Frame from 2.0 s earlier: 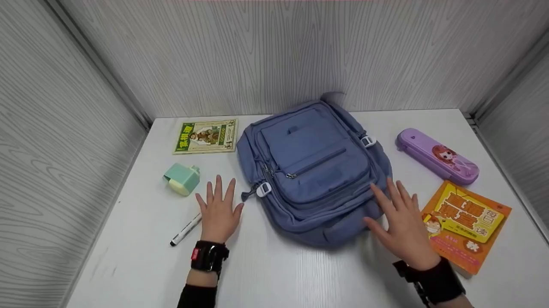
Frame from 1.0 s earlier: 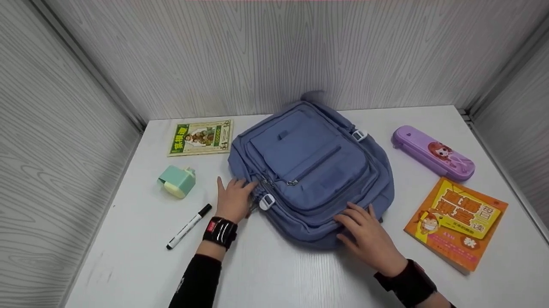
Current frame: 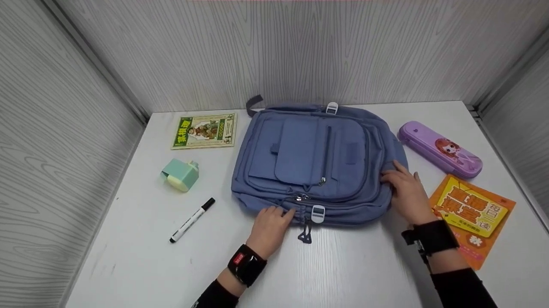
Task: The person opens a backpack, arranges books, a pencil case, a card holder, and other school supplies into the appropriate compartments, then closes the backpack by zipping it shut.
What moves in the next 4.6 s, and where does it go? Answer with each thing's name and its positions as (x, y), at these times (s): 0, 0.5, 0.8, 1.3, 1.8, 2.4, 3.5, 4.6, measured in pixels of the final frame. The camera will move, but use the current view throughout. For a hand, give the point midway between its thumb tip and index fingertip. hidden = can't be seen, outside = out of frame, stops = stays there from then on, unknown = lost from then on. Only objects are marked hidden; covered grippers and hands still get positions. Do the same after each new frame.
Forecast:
left hand: (286, 210) (286, 209) (287, 209) (286, 209) (284, 212) (280, 211) (287, 206) (340, 223)
right hand: (384, 180) (309, 226) (305, 235) (309, 231) (332, 227) (357, 230) (381, 218) (379, 219)

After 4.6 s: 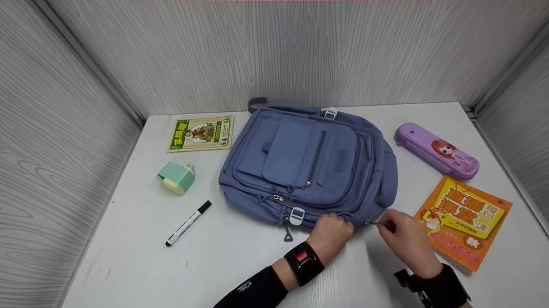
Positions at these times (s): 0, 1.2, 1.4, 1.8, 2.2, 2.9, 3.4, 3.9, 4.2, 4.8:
left hand: (337, 225) (311, 240) (305, 242) (288, 233) (272, 223) (253, 202) (321, 216) stops
right hand: (376, 221) (392, 189) (393, 179) (391, 189) (384, 212) (356, 229) (354, 230) (353, 227) (363, 221) (387, 203)

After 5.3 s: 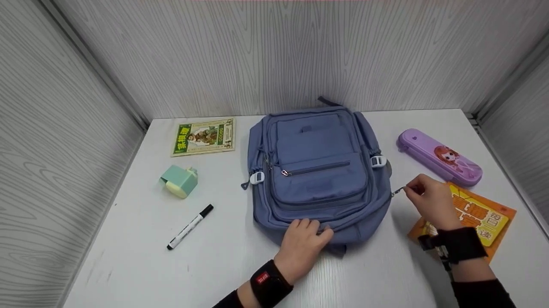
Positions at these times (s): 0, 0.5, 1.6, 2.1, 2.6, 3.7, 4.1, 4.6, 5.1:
left hand: (322, 229) (321, 232) (318, 232) (317, 228) (317, 231) (245, 154) (220, 144) (228, 146) (224, 154)
right hand: (402, 184) (395, 165) (387, 156) (384, 167) (345, 208) (342, 217) (343, 209) (343, 200) (342, 200)

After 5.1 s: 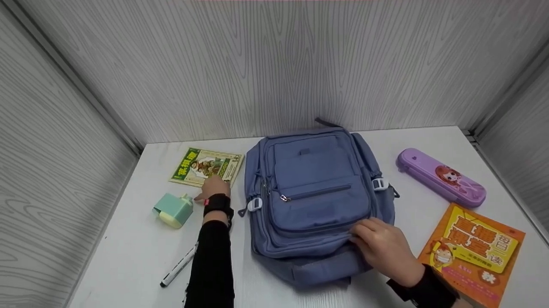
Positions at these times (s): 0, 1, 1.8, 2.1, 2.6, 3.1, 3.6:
left hand: (220, 179) (215, 181) (214, 183) (216, 177) (216, 177) (214, 171) (189, 181)
right hand: (345, 229) (348, 233) (353, 234) (355, 233) (355, 231) (357, 234) (356, 216)

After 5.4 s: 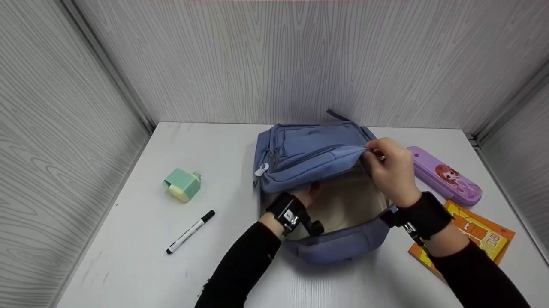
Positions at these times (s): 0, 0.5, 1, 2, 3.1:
orange and yellow book: (475, 236) (475, 236) (475, 236) (475, 236) (460, 248)
right hand: (363, 146) (362, 155) (359, 157) (353, 200) (481, 245)

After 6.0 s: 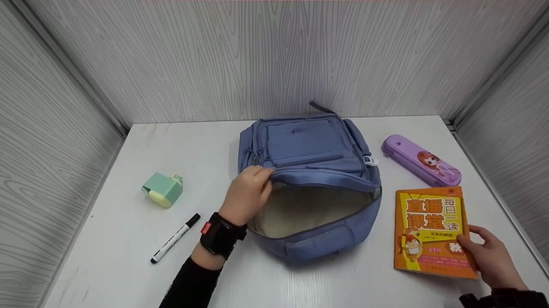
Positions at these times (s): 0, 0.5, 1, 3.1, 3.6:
orange and yellow book: (433, 232) (392, 234) (342, 238) hidden hidden
left hand: (268, 172) (268, 171) (269, 165) (270, 175) (272, 204)

